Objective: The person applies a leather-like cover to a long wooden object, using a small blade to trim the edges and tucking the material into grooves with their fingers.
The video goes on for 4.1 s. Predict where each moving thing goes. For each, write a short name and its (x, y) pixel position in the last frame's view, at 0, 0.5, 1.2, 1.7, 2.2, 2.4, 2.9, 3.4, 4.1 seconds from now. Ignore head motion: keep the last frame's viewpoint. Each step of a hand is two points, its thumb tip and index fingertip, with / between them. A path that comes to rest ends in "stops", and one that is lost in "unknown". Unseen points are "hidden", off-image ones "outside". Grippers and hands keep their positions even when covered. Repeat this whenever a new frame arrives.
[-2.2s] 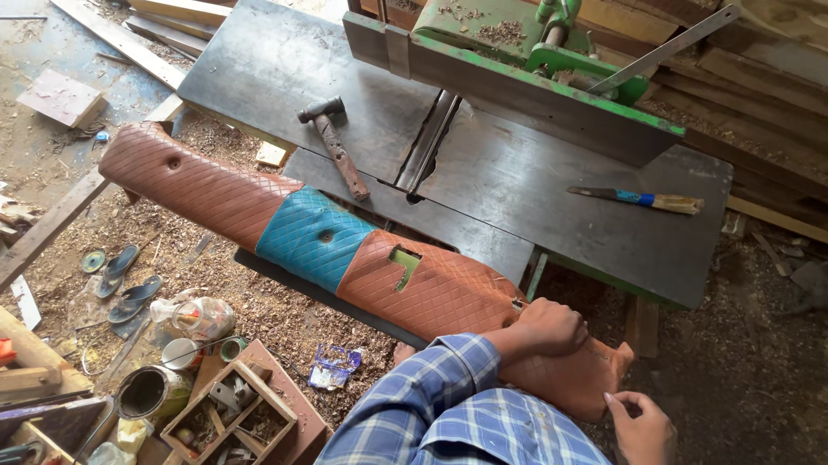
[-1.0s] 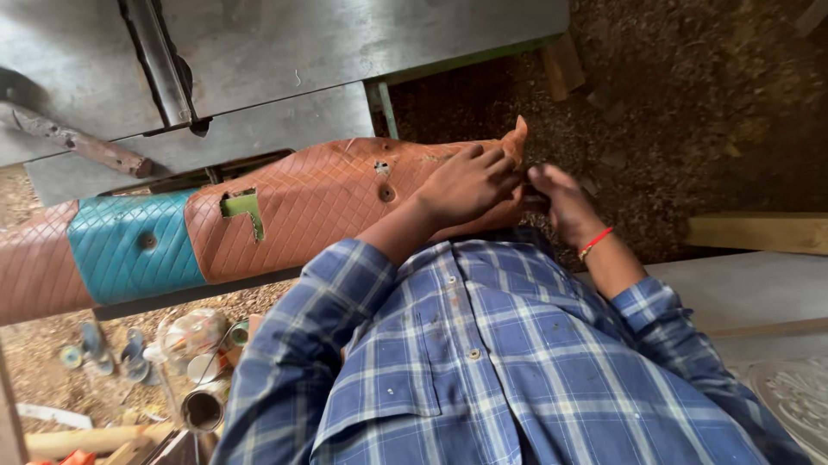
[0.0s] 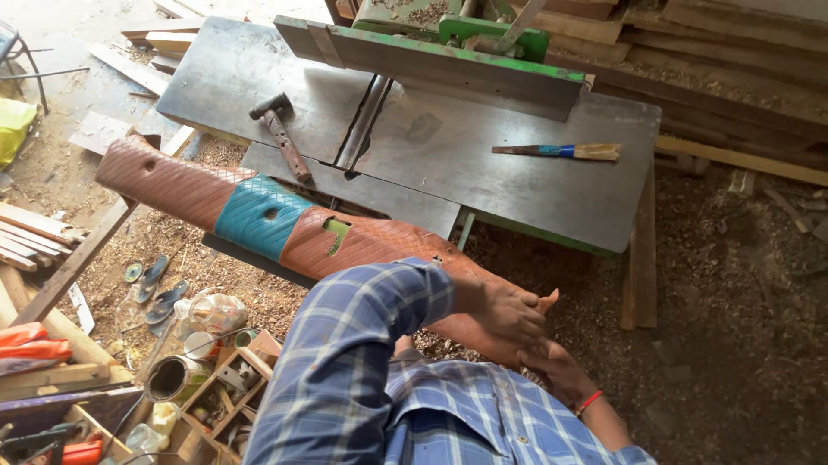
long panel covered in brown and teal quilted leather: (310, 240) (307, 242) (312, 239) (309, 240) (316, 214) (323, 209) (319, 211) (321, 206) (344, 214)
left hand: (518, 350)/(540, 352) (504, 349)/(518, 317) (514, 333)/(519, 326) (517, 342)/(531, 323) (518, 330)/(525, 311) (521, 336)/(524, 316) (513, 328)/(520, 309) (460, 230)/(450, 219) (483, 232)/(467, 220)
right hand: (520, 355)/(514, 343) (509, 346)/(499, 332) (515, 355)/(505, 339) (516, 356)/(510, 337) (517, 345)/(511, 327) (518, 340)/(512, 323) (520, 335)/(532, 311) (533, 328)/(538, 326) (559, 328)/(566, 335)

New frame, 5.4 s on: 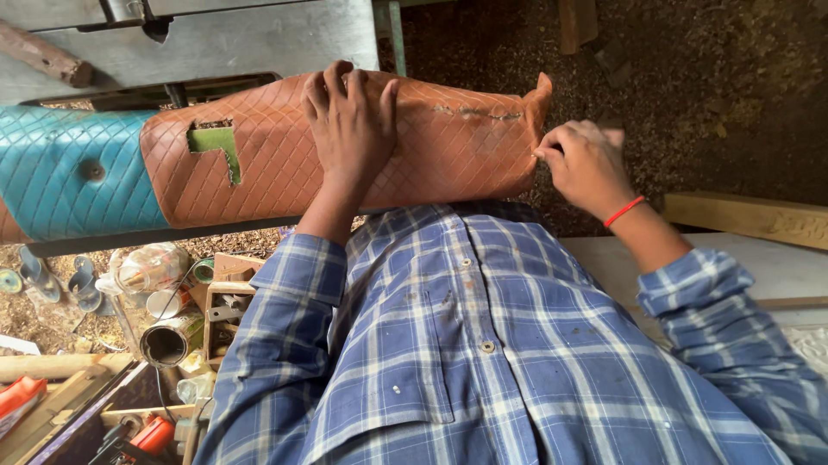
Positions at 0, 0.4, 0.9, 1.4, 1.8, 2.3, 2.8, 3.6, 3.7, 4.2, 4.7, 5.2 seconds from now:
long panel covered in brown and teal quilted leather: (173, 168) (174, 172) (176, 172) (183, 172) (184, 165) (193, 159) (210, 181) (205, 191) (185, 197) (179, 180) (185, 186) (186, 184)
left hand: (391, 86)/(358, 75) (392, 85)/(358, 80) (392, 87)/(358, 80) (392, 82)/(359, 75) (394, 82)/(357, 72) (387, 82)/(353, 74) (387, 103)/(353, 94) (386, 120)/(359, 98) (401, 132)/(384, 102) (526, 181)/(556, 161) (526, 184)/(525, 156) (525, 176)/(526, 154)
right hand: (538, 151)/(545, 150) (536, 152)/(542, 150) (540, 155)/(549, 152) (535, 140)/(546, 142) (534, 154)/(545, 156) (536, 148)/(545, 151) (537, 147)/(543, 141) (535, 154)/(544, 141) (521, 164)/(533, 140) (507, 182)/(516, 157) (509, 178)/(506, 159) (505, 185)/(509, 156)

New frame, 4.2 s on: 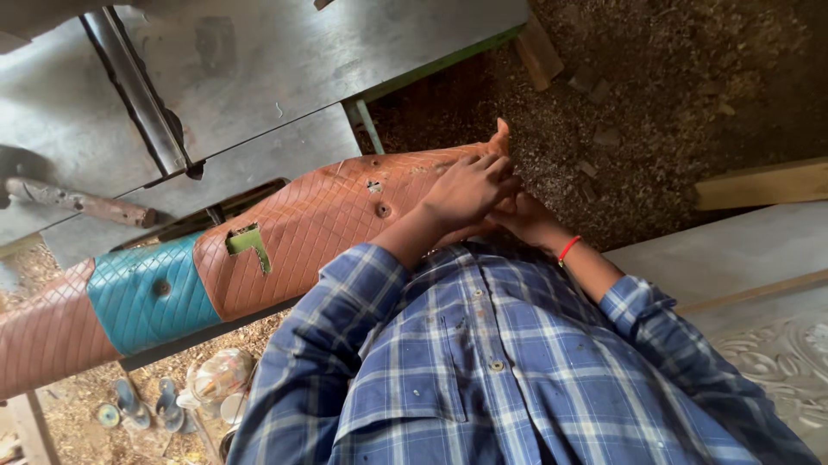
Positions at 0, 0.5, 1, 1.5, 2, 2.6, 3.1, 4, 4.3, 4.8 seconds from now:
long panel covered in brown and teal quilted leather: (222, 271) (228, 276) (228, 274) (199, 259) (228, 277) (251, 287) (247, 279) (249, 311) (249, 314) (236, 308)
left hand: (497, 207)/(516, 184) (502, 210)/(494, 187) (496, 203)/(492, 185) (505, 198)/(496, 189) (499, 191)/(500, 183) (512, 194)/(511, 171) (504, 194)/(487, 149) (506, 212)/(502, 197) (499, 225)/(501, 211) (474, 229)/(475, 216)
right hand: (485, 212)/(490, 190) (489, 208)/(484, 194) (488, 215)/(485, 192) (491, 221)/(487, 191) (490, 226)/(484, 193) (487, 220)/(485, 198) (485, 220)/(482, 207) (494, 236)/(505, 237) (491, 242)/(517, 244) (477, 242)/(487, 236)

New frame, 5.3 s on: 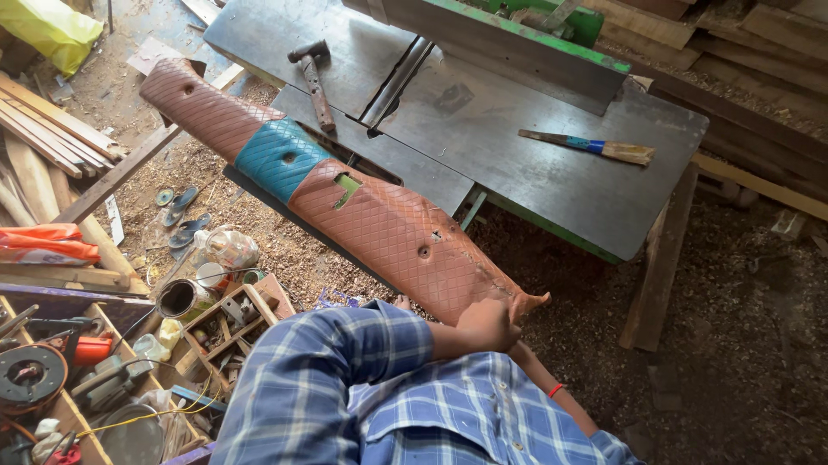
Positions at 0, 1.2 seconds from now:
long panel covered in brown and teal quilted leather: (322, 192) (335, 204)
left hand: (512, 328)/(503, 325) (529, 345)/(544, 351)
right hand: (485, 352)/(496, 358) (501, 354)/(513, 354)

